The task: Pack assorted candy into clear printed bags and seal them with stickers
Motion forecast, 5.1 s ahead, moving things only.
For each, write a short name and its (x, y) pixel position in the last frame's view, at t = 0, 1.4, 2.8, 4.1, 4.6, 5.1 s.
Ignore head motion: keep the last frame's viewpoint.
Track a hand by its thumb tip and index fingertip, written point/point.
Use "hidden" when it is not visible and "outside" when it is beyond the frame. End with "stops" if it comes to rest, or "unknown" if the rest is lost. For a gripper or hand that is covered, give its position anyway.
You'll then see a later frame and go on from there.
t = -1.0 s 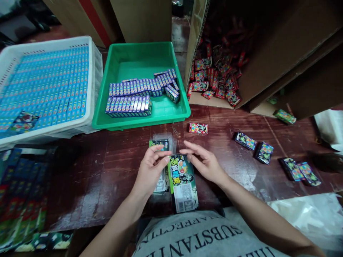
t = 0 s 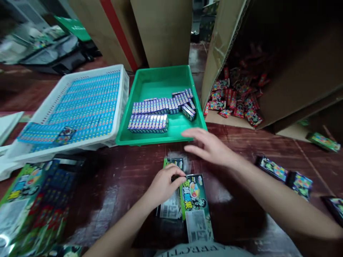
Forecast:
green printed clear bag: (196, 207) (166, 202) stops
purple candy packet: (272, 168) (272, 168) (275, 161) hidden hidden (255, 173)
bunch of blue candy packets: hidden hidden hidden (4, 146) (12, 146) (194, 181)
left hand: (184, 177)/(185, 178) outside (216, 183)/(219, 158) (48, 135)/(9, 127) (64, 143)/(31, 138) (184, 180)/(167, 145)
right hand: (186, 148)/(179, 135) (232, 203)/(238, 164) (273, 171)/(277, 151) unknown

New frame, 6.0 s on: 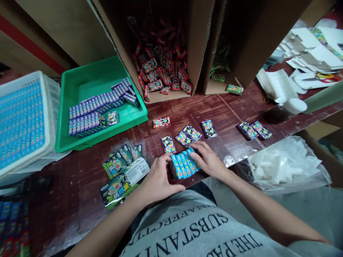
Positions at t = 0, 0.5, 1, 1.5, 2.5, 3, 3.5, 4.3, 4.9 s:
green printed clear bag: (125, 183) (125, 183) (125, 183) (125, 183) (127, 185) (131, 186) (132, 181) (140, 178) (150, 167)
purple candy packet: (168, 145) (168, 145) (168, 145) (168, 145) (165, 156) (164, 165) (165, 164) (165, 162) (171, 156)
purple candy packet: (184, 139) (184, 139) (184, 139) (185, 115) stops
bunch of blue candy packets: (185, 164) (179, 141) (178, 130) (177, 128) (196, 133) stops
blue candy packet: hidden hidden (151, 128) (154, 147) (155, 159) (157, 169) (158, 161) hidden hidden
left hand: (181, 184)/(173, 159) (183, 154)/(177, 133) (163, 140)/(154, 113) (164, 154)/(150, 140) (142, 192)/(133, 168) (146, 190)/(139, 168) (149, 183)/(138, 163) (156, 182)/(148, 161) (160, 167)/(155, 150)
right hand: (191, 155)/(188, 146) (185, 140)/(181, 136) (184, 141)/(181, 108) (174, 146)/(176, 126) (164, 171)/(148, 149) (165, 177)/(147, 163) (164, 169)/(150, 153) (171, 173)/(158, 154) (170, 166)/(162, 149)

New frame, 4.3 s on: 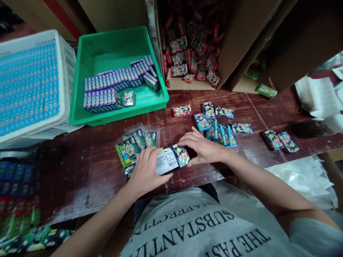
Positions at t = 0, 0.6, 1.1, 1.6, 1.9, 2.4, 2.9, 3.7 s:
green printed clear bag: (153, 166) (165, 156) (164, 146) (164, 146) (164, 146) (164, 146) (169, 144) (156, 166)
red candy packet: (182, 111) (182, 111) (182, 111) (190, 130) (197, 170) (194, 171) (204, 166) (178, 160)
green candy packet: (266, 91) (266, 91) (266, 91) (261, 106) (214, 168) (208, 171) (215, 166) (186, 158)
purple candy packet: (181, 155) (192, 149) hidden hidden hidden hidden hidden hidden
left hand: (169, 172)/(164, 150) (174, 159)/(172, 140) (182, 122)/(179, 110) (198, 131)/(198, 120) (211, 182)/(202, 154) (199, 185)/(202, 155) (187, 162)/(182, 130) (166, 177)/(169, 153)
right hand: (187, 167)/(176, 146) (188, 161)/(181, 141) (248, 87)/(250, 75) (272, 107)/(270, 96) (223, 170)/(215, 152) (210, 186)/(213, 152) (213, 183)/(213, 147) (191, 175)/(182, 148)

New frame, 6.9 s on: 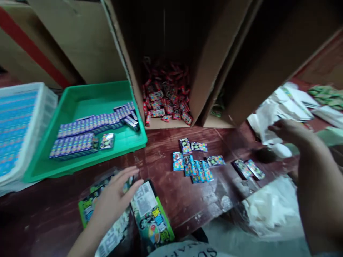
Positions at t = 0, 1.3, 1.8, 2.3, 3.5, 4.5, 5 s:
green printed clear bag: (152, 216) (152, 216) (152, 216) (152, 216) (153, 224) (158, 227) (161, 229)
white sticker sheet: (266, 121) (159, 190) (155, 175) (156, 172) (161, 182) stops
left hand: (145, 180)/(144, 170) (154, 162)/(150, 164) (152, 157)/(150, 158) (147, 149)/(148, 153) (129, 207)/(130, 200) (135, 221)/(141, 213) (139, 219)/(140, 212)
right hand: (265, 124)/(273, 134) (183, 161)/(180, 160) (173, 156)/(173, 155) (173, 143)/(172, 143) (134, 192)/(129, 162) (142, 210)/(142, 163) (144, 213)/(135, 172)

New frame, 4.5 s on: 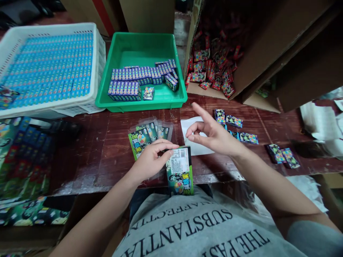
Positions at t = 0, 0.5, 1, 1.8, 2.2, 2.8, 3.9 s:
green printed clear bag: (180, 171) (182, 172) (151, 172) (176, 168) (176, 171) (177, 176) outside
stack of printed clear bags: (148, 141) (148, 141) (148, 141) (148, 141) (148, 141) (148, 141) (140, 154)
left hand: (175, 152)/(179, 148) (177, 152)/(177, 149) (154, 151)/(151, 141) (184, 160)/(172, 129) (174, 140)/(174, 142) (174, 151)/(175, 150) (8, 139)/outside
right hand: (189, 141)/(192, 105) (183, 149)/(184, 113) (195, 151)/(211, 117) (192, 144)/(200, 119) (187, 143)/(194, 114) (189, 147)/(187, 144) (141, 133)/(136, 122)

